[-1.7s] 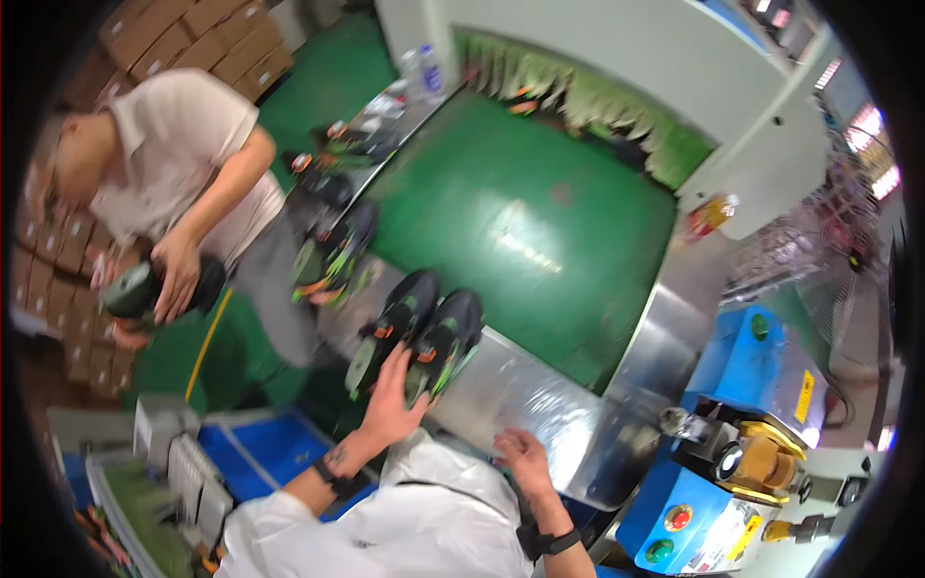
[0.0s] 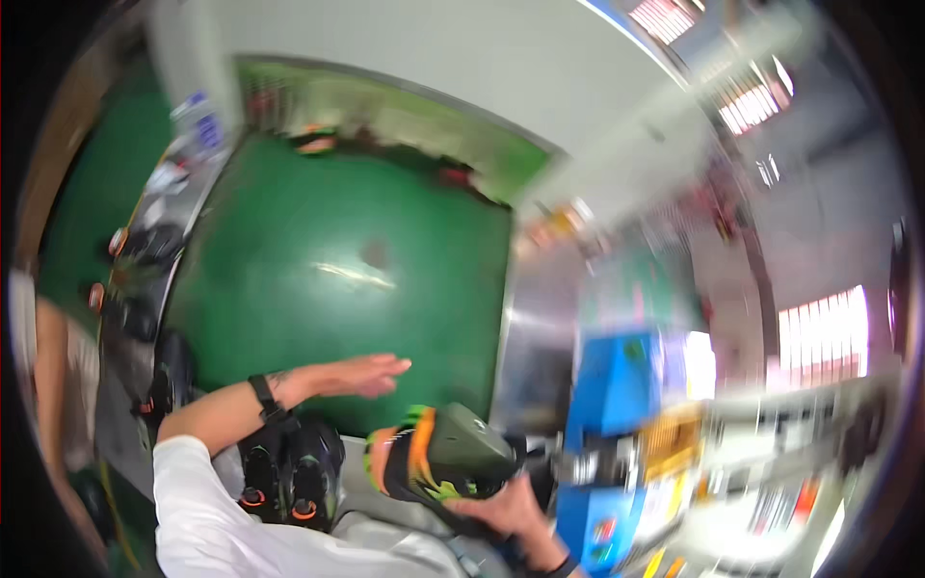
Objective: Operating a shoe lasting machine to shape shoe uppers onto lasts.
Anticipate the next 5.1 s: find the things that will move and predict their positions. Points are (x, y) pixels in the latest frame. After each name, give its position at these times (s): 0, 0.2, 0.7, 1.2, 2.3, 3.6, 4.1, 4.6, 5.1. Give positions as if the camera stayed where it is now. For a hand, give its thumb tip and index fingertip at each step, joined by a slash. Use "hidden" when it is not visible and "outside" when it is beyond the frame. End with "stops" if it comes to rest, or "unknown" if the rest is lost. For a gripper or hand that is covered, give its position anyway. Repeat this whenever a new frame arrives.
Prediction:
black sneaker on a last: (448, 460) (488, 545) (586, 574) (678, 494) (694, 446) stops
black sneaker on a last: hidden hidden hidden hidden hidden (299, 149) (292, 142) (320, 256) (514, 518)
left hand: (398, 372)/(390, 376) (457, 495)/(470, 500) outside/(551, 535) (480, 486)/(490, 476) (472, 483)/(481, 473) (335, 319)/(335, 287) (290, 308)/(282, 283) (283, 305)/(277, 282) (474, 476)/(490, 444)
right hand: (447, 497)/(464, 445) (498, 559)/(544, 517) outside (662, 530)/(659, 520) (628, 506)/(655, 496) (427, 479)/(428, 459) (305, 130)/(322, 114) (356, 282)/(369, 272) (470, 576)/(498, 556)

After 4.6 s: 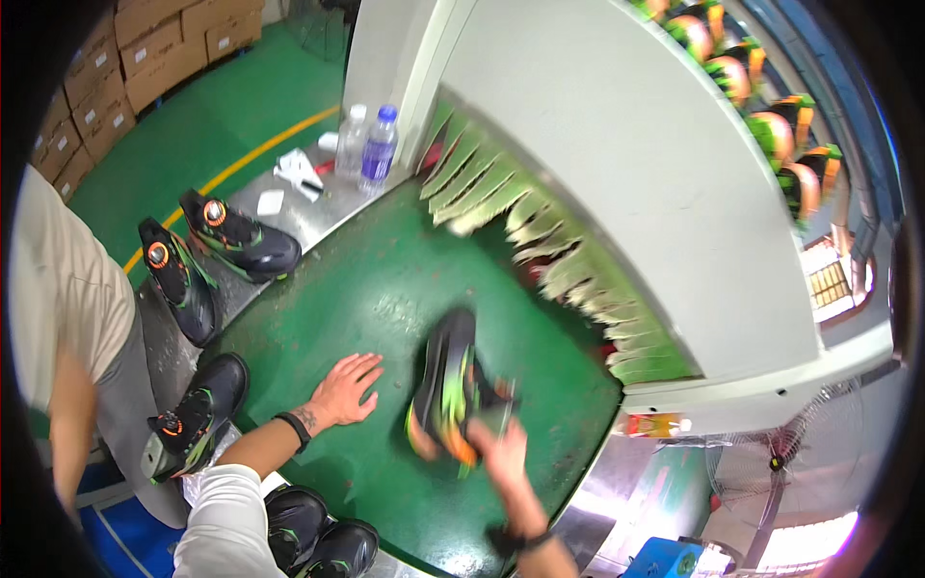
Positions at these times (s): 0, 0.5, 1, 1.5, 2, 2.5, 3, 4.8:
black sneaker on a last: (341, 553) hidden hidden hidden hidden hidden hidden (344, 534)
black sneaker on a last: (455, 390) outside hidden hidden hidden hidden hidden hidden
left hand: (374, 395)/(379, 368) outside unknown
right hand: (475, 426)/(487, 417) outside unknown

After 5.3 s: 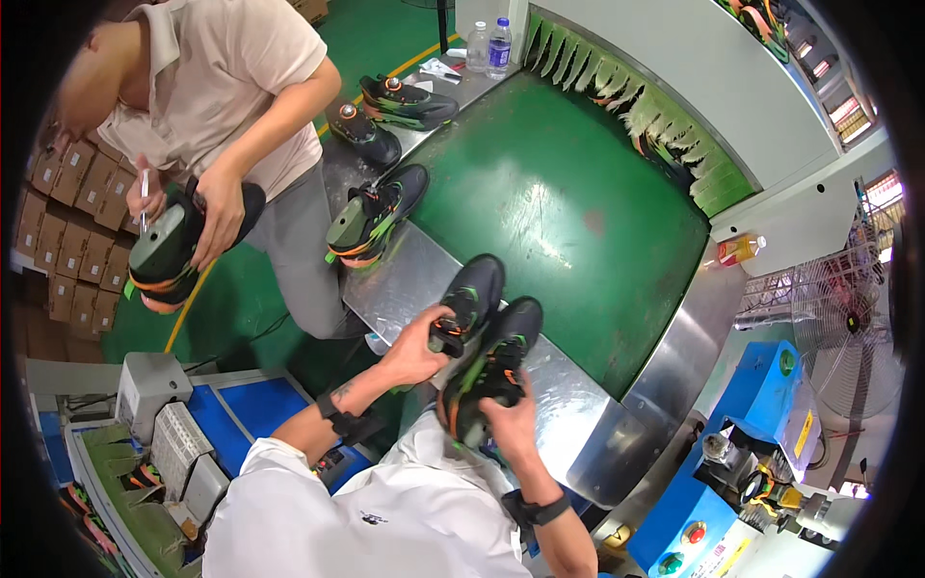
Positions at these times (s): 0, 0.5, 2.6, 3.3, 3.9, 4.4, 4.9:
black sneaker on a last: (465, 306) (428, 301) stops
black sneaker on a last: (769, 496) (769, 496) (769, 496) (769, 496) (769, 496) (755, 491) (786, 372)
black sneaker on a last: (491, 370) (462, 340) (468, 344) stops
black sneaker on a last: hidden hidden hidden (622, 389) (633, 551) (693, 547) (758, 502)
left hand: (443, 353)/(449, 312) (407, 358)/(385, 323) (551, 218)/(558, 200) (628, 351)/(619, 382) (674, 521)/(683, 492) (755, 501)/(761, 493) (757, 354)/(767, 348)
right hand: (485, 400)/(509, 369) (462, 382)/(484, 357) (679, 200)/(692, 188) (636, 446)/(686, 408) outside/(603, 574) outside (755, 520)/(754, 517)

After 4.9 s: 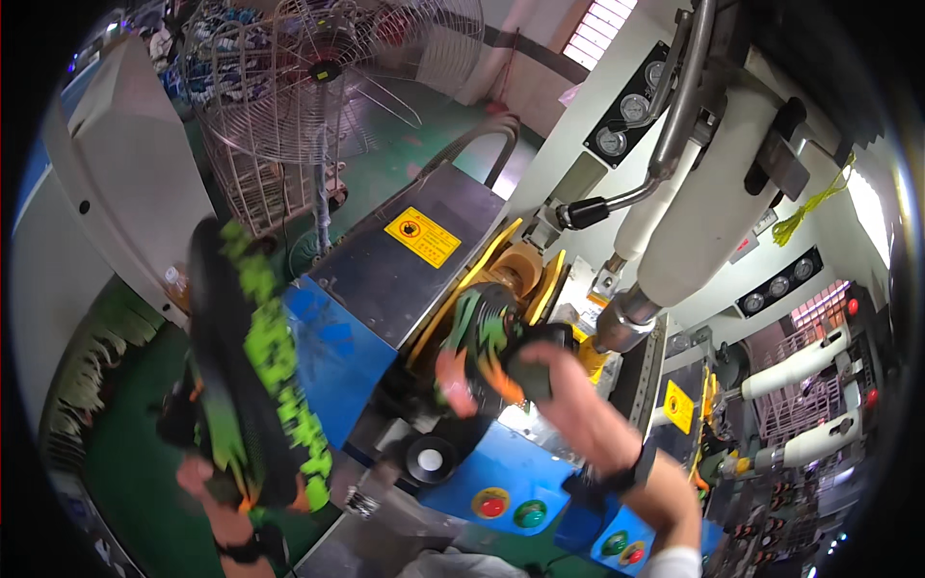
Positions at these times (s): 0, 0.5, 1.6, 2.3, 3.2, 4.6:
black sneaker on a last: (253, 368) (264, 531) outside hidden hidden hidden
black sneaker on a last: (494, 347) (486, 319) stops
left hand: (215, 476)/(218, 417) (241, 572)/(235, 553) outside unknown
right hand: (524, 360)/(520, 353) (495, 309)/(499, 312) outside outside (140, 517)/(135, 504) outside

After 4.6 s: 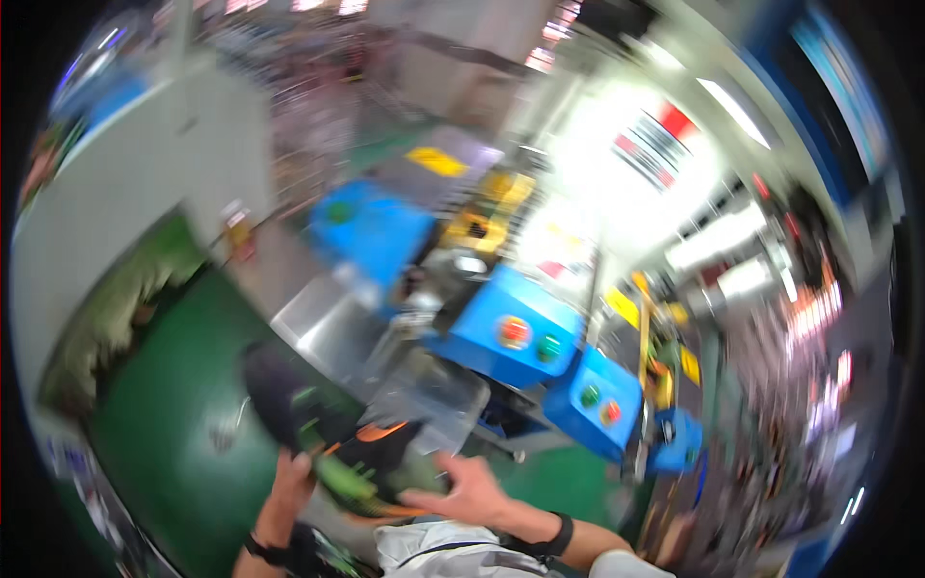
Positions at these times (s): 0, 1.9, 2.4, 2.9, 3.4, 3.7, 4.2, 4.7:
black sneaker on a last: hidden (512, 486) (446, 523) (445, 481) (392, 517) (349, 483) (333, 480) (354, 492)
black sneaker on a last: (335, 433) (673, 348) (661, 354) (692, 344) stops
left hand: (295, 456)/(298, 413) (578, 545)/(552, 509) (474, 547)/(463, 540) (468, 497)/(461, 471) (422, 549)/(383, 538) (396, 521)/(354, 510) (369, 522)/(321, 512) (219, 454)/(197, 439)
right hand: (404, 498)/(420, 468) (678, 350)/(675, 349) (659, 353)/(666, 351) (556, 376)/(573, 346) (497, 500)/(488, 488) (455, 490)/(446, 470) (355, 499)/(351, 492) (236, 413)/(237, 398)

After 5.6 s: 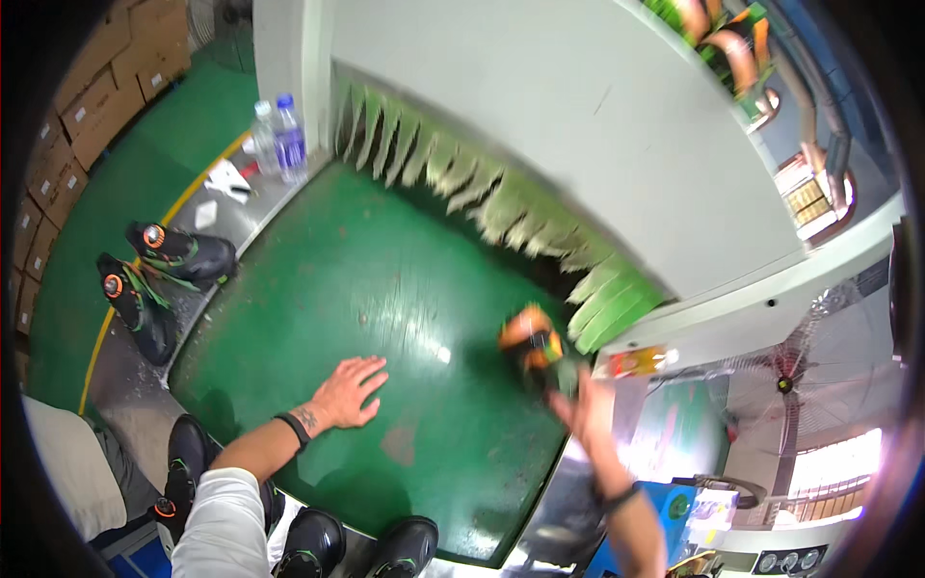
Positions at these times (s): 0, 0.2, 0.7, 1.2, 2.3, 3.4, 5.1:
black sneaker on a last: outside outside outside outside (523, 556) outside outside
black sneaker on a last: (539, 354) (536, 552) outside outside outside outside outside
left hand: (379, 400)/(386, 372) (418, 450)/(412, 448) outside outside/(680, 570) (468, 566)/(470, 552) outside outside
right hand: (553, 395)/(570, 371) (562, 576)/(581, 557) outside outside outside outside/(670, 571) outside

